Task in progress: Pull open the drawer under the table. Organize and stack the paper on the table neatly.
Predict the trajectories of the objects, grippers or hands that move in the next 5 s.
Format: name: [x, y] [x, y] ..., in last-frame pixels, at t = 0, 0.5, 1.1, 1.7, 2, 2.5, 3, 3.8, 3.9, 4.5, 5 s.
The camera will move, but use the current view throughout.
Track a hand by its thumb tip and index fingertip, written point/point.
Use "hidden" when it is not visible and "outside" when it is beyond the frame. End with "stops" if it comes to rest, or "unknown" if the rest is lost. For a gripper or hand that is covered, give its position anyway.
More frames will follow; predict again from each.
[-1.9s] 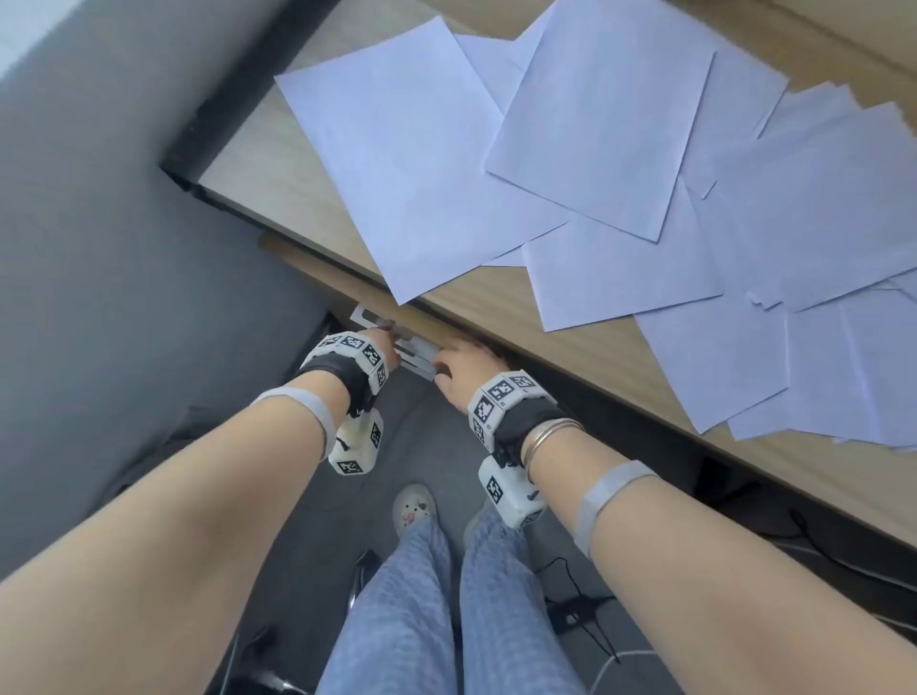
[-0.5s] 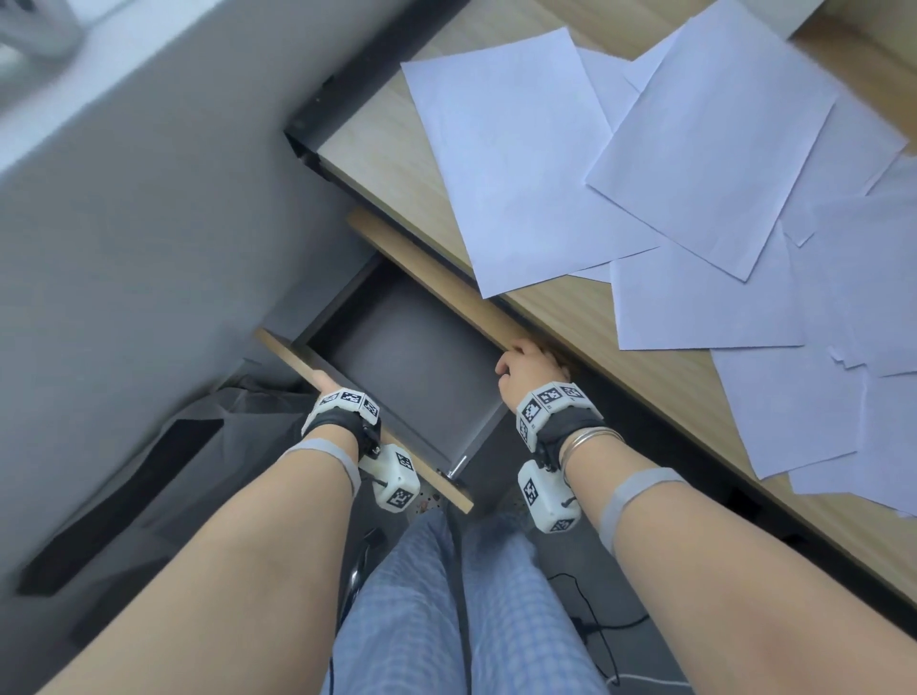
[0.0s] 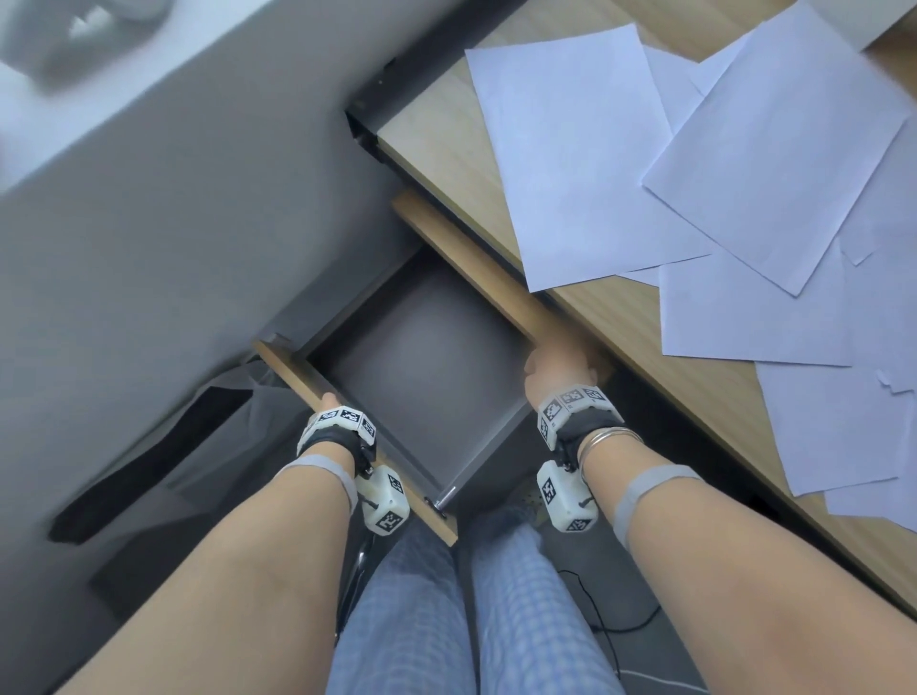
grey drawer with wooden front: [413, 376] [401, 392] [450, 414] [450, 414] [450, 414] [450, 414] [450, 414] [450, 414] [450, 414] hidden hidden
stack of white paper: [573, 160] [573, 160] [573, 160] [588, 147] [614, 141] [720, 167] [720, 236] [751, 240] [756, 243] [747, 223] [763, 225]
white paper sheet: [778, 150] [778, 150] [778, 150] [778, 150] [779, 142] [746, 176] [711, 237] hidden hidden hidden hidden
few white paper sheets: hidden hidden outside outside outside outside outside outside outside [880, 104] [901, 104]
right hand: [541, 380]/[524, 378] [541, 382]/[524, 379] [541, 344]/[522, 354] [760, 241]/[746, 238] [797, 218]/[856, 194] [848, 223]/[868, 167] [822, 232]/[853, 228] [915, 220]/outside outside outside [911, 153]/outside

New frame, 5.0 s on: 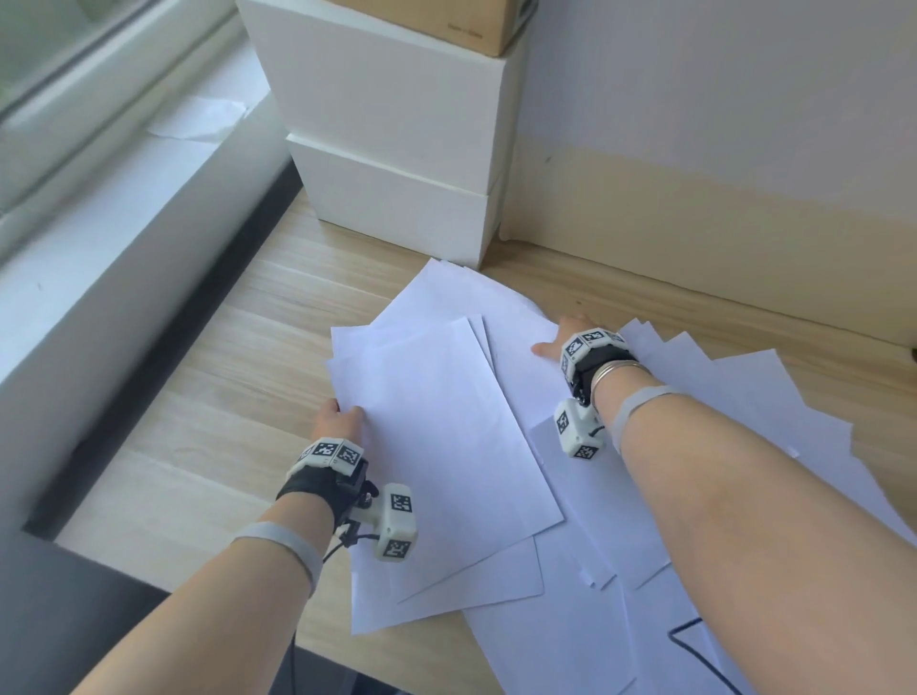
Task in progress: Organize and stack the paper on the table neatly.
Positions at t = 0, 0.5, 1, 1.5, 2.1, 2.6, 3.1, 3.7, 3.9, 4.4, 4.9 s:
stack of white paper: [441, 459] [438, 453] [436, 450] [439, 463] [446, 451] [445, 372] [523, 250] [517, 325] [513, 325] stops
few white paper sheets: [502, 322] [498, 326] [500, 326] [521, 347] hidden hidden hidden hidden hidden hidden hidden
left hand: [354, 414]/[358, 411] [353, 413]/[351, 410] [351, 420]/[345, 413] [350, 419]/[347, 413] [390, 412]/[374, 397] [402, 360]/[392, 324] [445, 280]/[440, 248] [464, 318]/[452, 289] [455, 324]/[452, 295] [464, 346]/[454, 317] [465, 365]/[458, 344]
right hand: [534, 345]/[562, 321] [566, 323]/[561, 314] [580, 311]/[570, 317] [624, 341]/[601, 336] [510, 416]/[527, 427] [506, 385]/[528, 357] [602, 302]/[606, 285] [561, 326]/[629, 275] [568, 331]/[618, 274] [561, 356]/[583, 323] [544, 379]/[567, 377]

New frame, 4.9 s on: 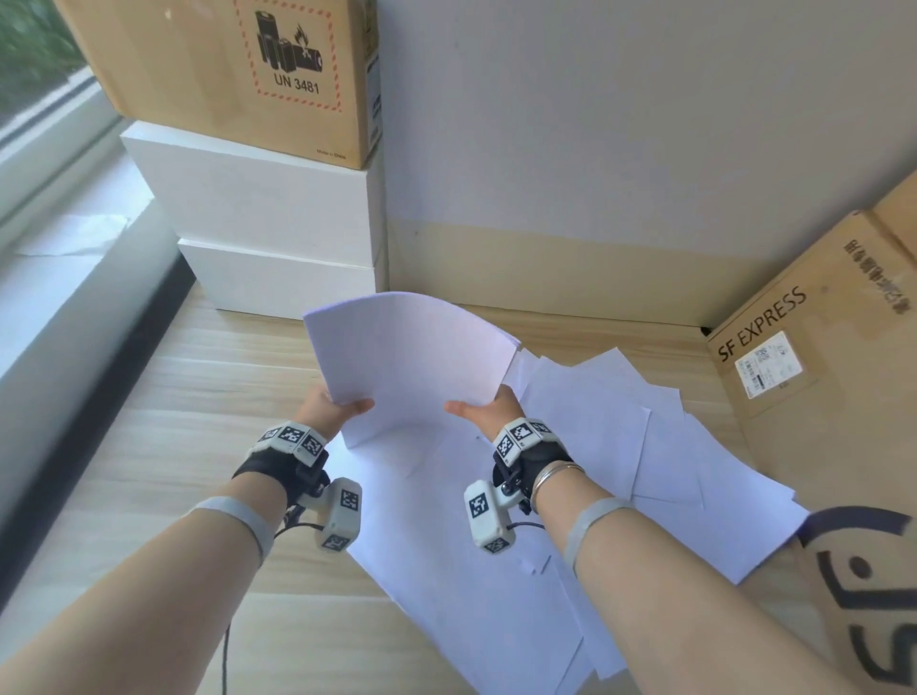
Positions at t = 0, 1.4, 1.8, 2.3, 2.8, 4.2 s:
stack of white paper: [411, 367] [437, 436] [436, 437] [444, 447] [449, 456] [464, 445]
white paper sheet: [587, 437] [572, 453] [573, 443] [577, 445] [462, 450] hidden
small bunch of white paper sheets: hidden [724, 482] [724, 482] [724, 482] [724, 482] [597, 427]
left hand: [382, 406]/[372, 390] [396, 432]/[397, 425] [397, 430]/[398, 424] [406, 440]/[399, 435] [421, 440]/[407, 438] [417, 441]/[418, 427]
right hand: [448, 401]/[464, 395] [576, 473]/[627, 443] [611, 459]/[629, 452] [629, 445]/[626, 440] [500, 430]/[506, 437] [588, 394]/[574, 368]

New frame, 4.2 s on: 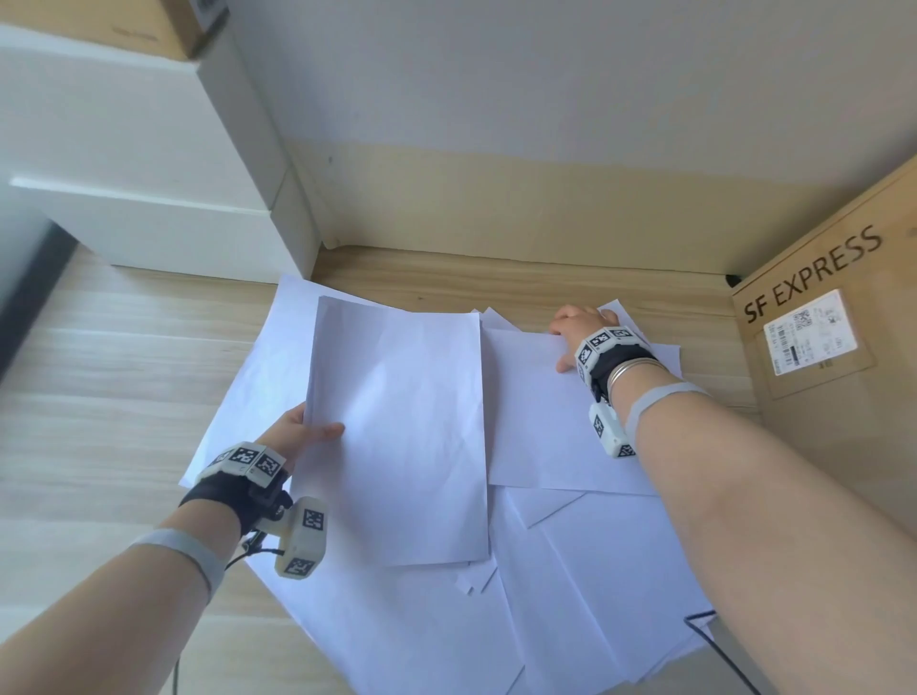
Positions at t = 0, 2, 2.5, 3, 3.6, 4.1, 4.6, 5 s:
stack of white paper: [401, 434] [431, 468] [435, 469] [420, 465] [393, 475] [413, 484] [398, 438] [386, 340]
small bunch of white paper sheets: [566, 416] [643, 521] [624, 518] [639, 494] [543, 475] [411, 507] hidden hidden
left hand: [340, 432]/[346, 413] [371, 459]/[379, 450] [377, 461]/[382, 455] [363, 463]/[366, 449] [337, 464]/[347, 452] [358, 459]/[347, 446] [353, 445]/[337, 437] [337, 379]/[324, 340]
right hand: [564, 368]/[552, 332] [731, 532]/[730, 528] [694, 517]/[701, 522] [740, 494]/[729, 490] [628, 441]/[622, 447] [484, 437]/[523, 387] [451, 415]/[493, 394] [476, 334]/[477, 326]

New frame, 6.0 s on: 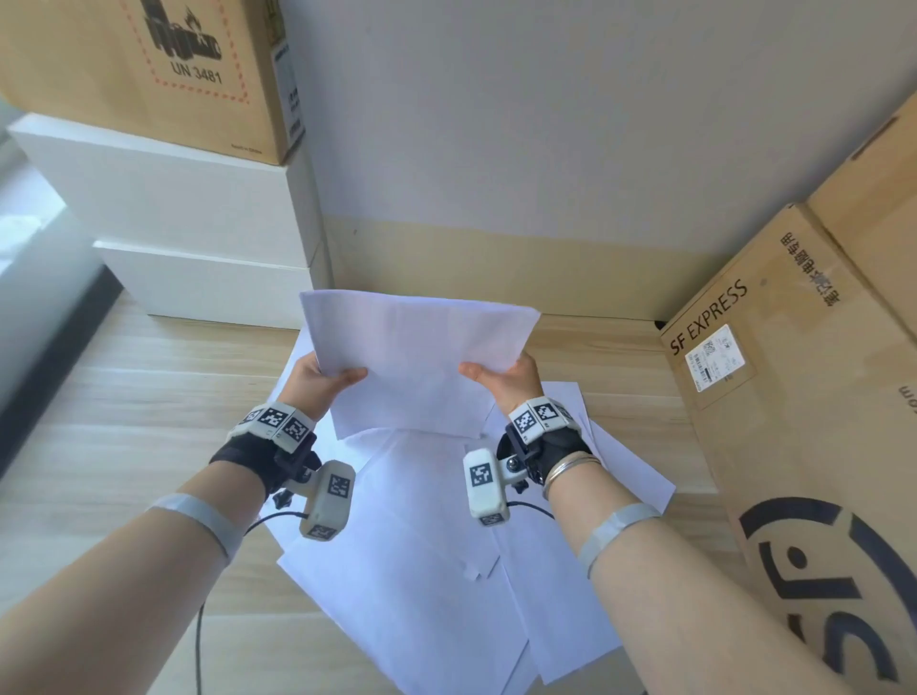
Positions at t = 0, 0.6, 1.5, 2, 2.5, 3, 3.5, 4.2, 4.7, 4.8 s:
stack of white paper: [415, 363] [407, 369] [421, 442] [406, 453] [388, 442] [370, 451] [377, 453] [391, 462] stops
loose bunch of white paper sheets: [553, 435] [553, 435] [553, 435] [553, 508] [519, 483] [492, 476] [515, 462] [536, 501] [532, 487] [540, 491]
left hand: [365, 375]/[363, 361] [370, 392]/[359, 387] [374, 461]/[375, 460] [360, 473]/[355, 473] [343, 467]/[340, 466] [324, 478]/[318, 474] [331, 477]/[330, 471] [348, 484]/[339, 479] [344, 487]/[336, 484] [344, 489]/[333, 486]
right hand: [460, 372]/[473, 349] [445, 402]/[451, 396] [525, 461]/[519, 458] [567, 511]/[614, 469] [533, 471]/[556, 478] [495, 477]/[529, 460] [536, 472]/[588, 419] [564, 499]/[584, 491] [590, 479]/[597, 471] [601, 475]/[606, 449]

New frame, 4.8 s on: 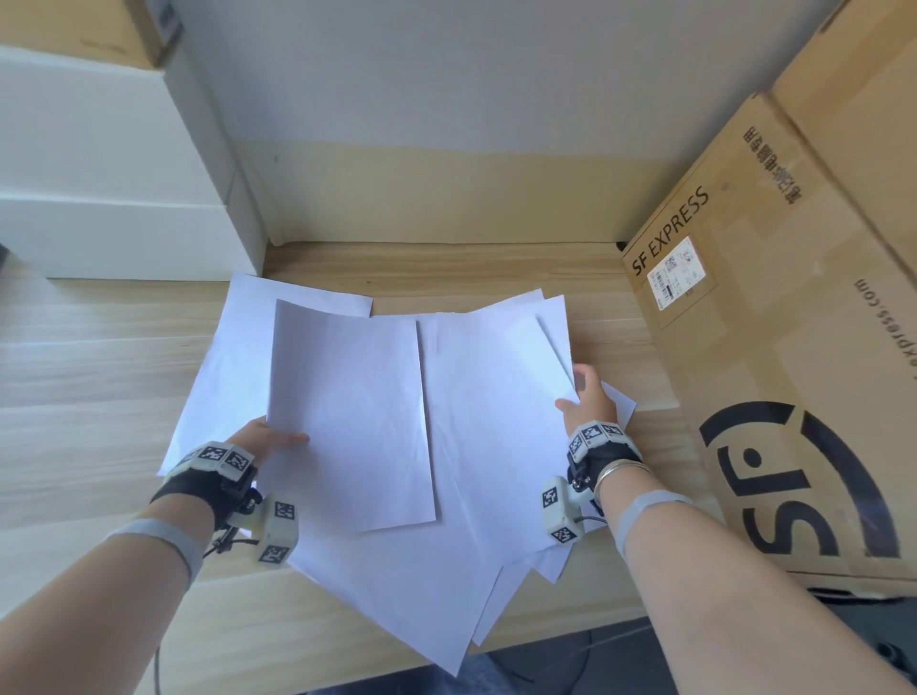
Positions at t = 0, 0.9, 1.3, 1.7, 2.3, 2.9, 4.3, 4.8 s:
stack of white paper: [351, 416] [335, 425] [376, 431] [356, 431] [368, 427] [340, 420] [370, 427] [375, 433]
loose bunch of white paper sheets: [502, 423] [433, 411] [383, 431] [420, 375] [372, 424] hidden hidden hidden
thin bunch of white paper sheets: [616, 408] [616, 408] [616, 408] [616, 408] [616, 408] [616, 408] [534, 453] [548, 442]
left hand: [304, 444]/[293, 442] [318, 444]/[315, 436] [339, 421]/[324, 440] [293, 398]/[313, 430] [325, 424]/[309, 432] [295, 433]/[293, 419] [328, 434]/[326, 421] [333, 436]/[333, 427]
right hand: [567, 401]/[572, 375] [504, 384]/[497, 374] [445, 401]/[441, 406] [490, 377]/[487, 363] [450, 402]/[441, 388] [448, 408]/[435, 406] [566, 464]/[589, 460] [590, 454]/[602, 435]

